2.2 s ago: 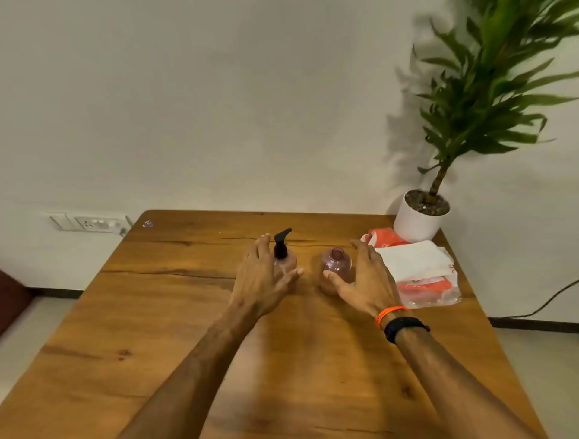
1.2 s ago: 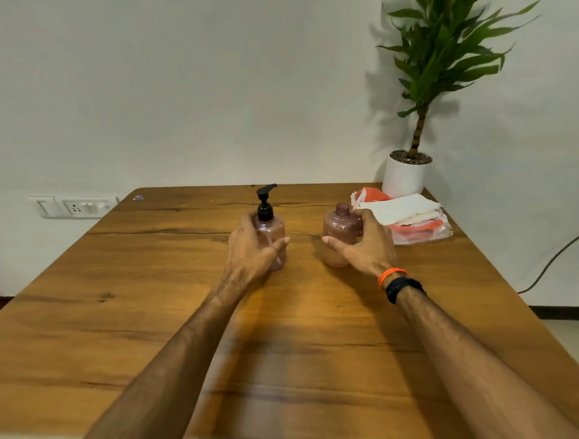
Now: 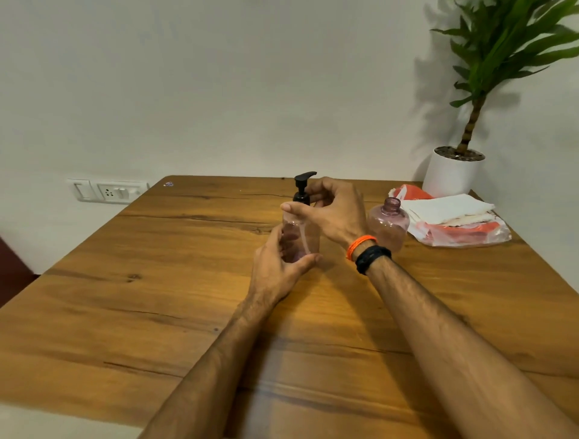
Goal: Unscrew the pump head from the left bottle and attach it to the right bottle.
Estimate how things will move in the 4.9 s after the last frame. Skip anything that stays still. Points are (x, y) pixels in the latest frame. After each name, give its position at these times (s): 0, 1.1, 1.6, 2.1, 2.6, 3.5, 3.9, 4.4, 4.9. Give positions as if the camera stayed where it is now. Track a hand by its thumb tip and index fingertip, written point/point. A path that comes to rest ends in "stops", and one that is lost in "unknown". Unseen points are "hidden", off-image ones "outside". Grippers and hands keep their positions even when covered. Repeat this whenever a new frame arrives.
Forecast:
black pump head with tube: (302, 187) (300, 189) (301, 189) (302, 188) (301, 187) (302, 187) (309, 160) (314, 148) (345, 116)
right hand: (282, 203)/(303, 191) (291, 209)/(290, 192) (284, 208)/(294, 185) (289, 207)/(296, 180) (292, 209)/(291, 194) (285, 206)/(295, 194) (297, 178)/(300, 163) (298, 166)/(303, 152) (323, 130)/(332, 117)

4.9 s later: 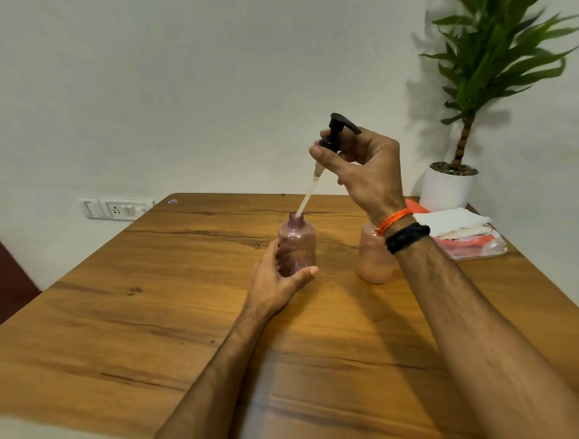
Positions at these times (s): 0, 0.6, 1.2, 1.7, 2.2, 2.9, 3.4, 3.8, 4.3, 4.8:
black pump head with tube: (334, 134) (414, 103) (413, 135) (391, 200) stops
left hand: (319, 270)/(290, 234) (388, 250)/(346, 210) (401, 261)/(361, 231) stops
right hand: (314, 146)/(323, 135) (390, 116)/(403, 105) (392, 148)/(405, 138) (373, 215)/(384, 204) (378, 220)/(389, 205) (381, 223)/(382, 204) (389, 223)/(387, 204) (381, 221)/(384, 205) stops

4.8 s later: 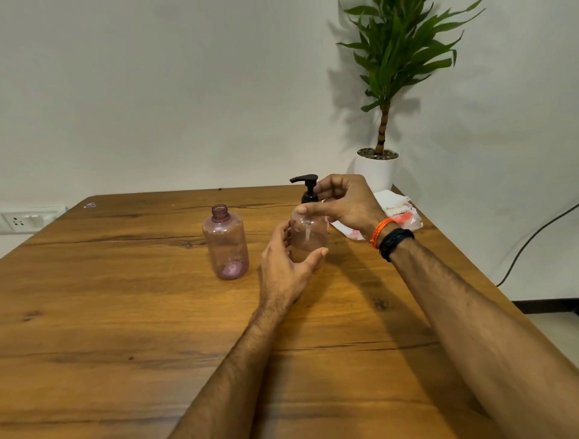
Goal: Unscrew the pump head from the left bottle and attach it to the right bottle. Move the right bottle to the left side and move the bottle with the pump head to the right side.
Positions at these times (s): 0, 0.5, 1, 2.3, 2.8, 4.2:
pink plastic bottle with peach liquid: (308, 234) (309, 234) (309, 234) (308, 236) (309, 239) (355, 243)
black pump head with tube: (309, 189) (309, 189) (309, 188) (309, 191) (309, 192) (355, 194)
left hand: (326, 248)/(292, 218) (327, 248)/(291, 219) (327, 248)/(293, 219) (331, 253)/(292, 217) (318, 262)/(284, 225) (263, 252)/(251, 240)
right hand: (300, 209)/(307, 193) (305, 211)/(304, 192) (300, 208)/(306, 191) (308, 211)/(314, 190) (321, 245)/(330, 222) (306, 244)/(309, 235)

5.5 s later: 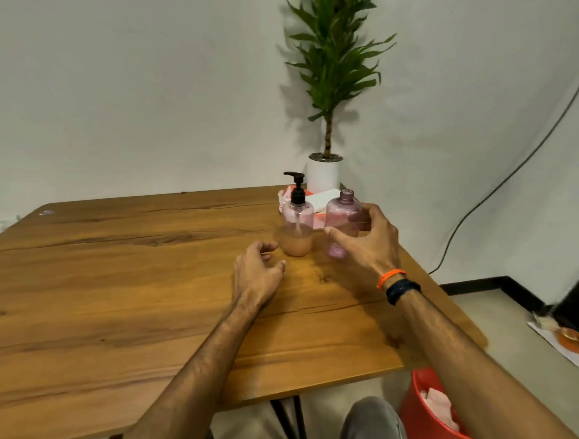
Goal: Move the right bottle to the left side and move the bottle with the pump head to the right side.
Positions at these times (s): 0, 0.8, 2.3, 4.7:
pink plastic bottle with peach liquid: (297, 229) (297, 229) hidden (255, 250)
black pump head with tube: (298, 188) (298, 188) hidden (226, 219)
left hand: (285, 260)/(276, 245) (288, 259)/(281, 244) (176, 269)/(167, 256) (167, 270)/(160, 263)
right hand: (326, 227)/(353, 205) (341, 209)/(368, 188) unknown

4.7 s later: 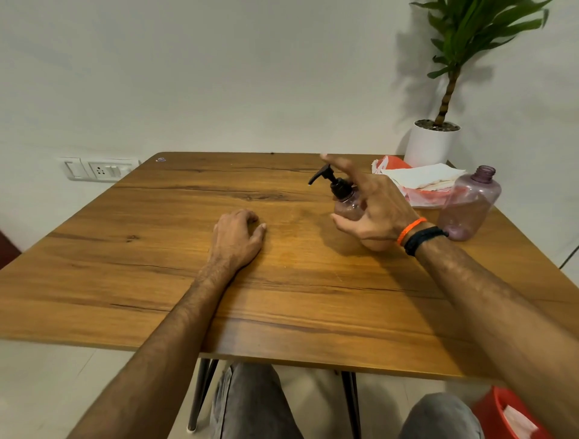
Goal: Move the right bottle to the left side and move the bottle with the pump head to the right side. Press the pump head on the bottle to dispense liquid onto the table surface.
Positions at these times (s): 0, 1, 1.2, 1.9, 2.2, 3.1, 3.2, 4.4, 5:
pink plastic bottle with peach liquid: (360, 218) (348, 208) (333, 192) (317, 171) stops
black pump head with tube: (335, 181) (351, 163) (335, 152) (318, 135) stops
left hand: (265, 224)/(257, 217) (265, 226)/(258, 220) (264, 224)/(258, 219) (263, 224)/(258, 217) (310, 197)/(303, 185) (408, 167)/(384, 174) (414, 170)/(383, 173) (411, 176)/(401, 166) (407, 176)/(401, 172)
right hand: (330, 212)/(330, 151) (328, 220)/(356, 190) (314, 203)/(343, 181) (316, 190)/(339, 174) (366, 202)/(368, 197) (385, 209)/(397, 221) stops

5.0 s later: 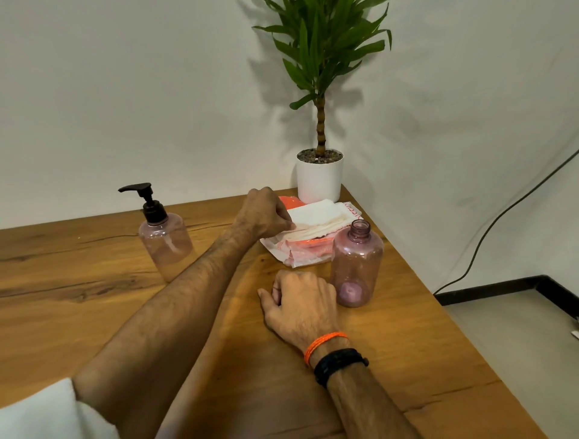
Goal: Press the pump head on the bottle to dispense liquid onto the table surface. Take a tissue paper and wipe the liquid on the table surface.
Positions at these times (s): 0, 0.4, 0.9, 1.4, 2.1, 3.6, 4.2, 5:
white tissue sheet: (313, 213) (313, 210) (298, 192) (270, 198) (211, 269) (131, 344) (122, 327) (112, 335)
left hand: (292, 224)/(287, 218) (293, 227)/(287, 215) (282, 211)/(273, 203) (262, 216)/(248, 199) (178, 295)/(170, 265) (92, 344)/(69, 322) (33, 384)/(47, 359) (33, 387)/(49, 361)
right hand: (257, 285)/(275, 295) (257, 285)/(274, 295) (258, 285)/(275, 294) (256, 287)/(274, 295) (211, 278)/(213, 280) (111, 354)/(135, 319) (135, 332)/(113, 320) (102, 363)/(92, 340)

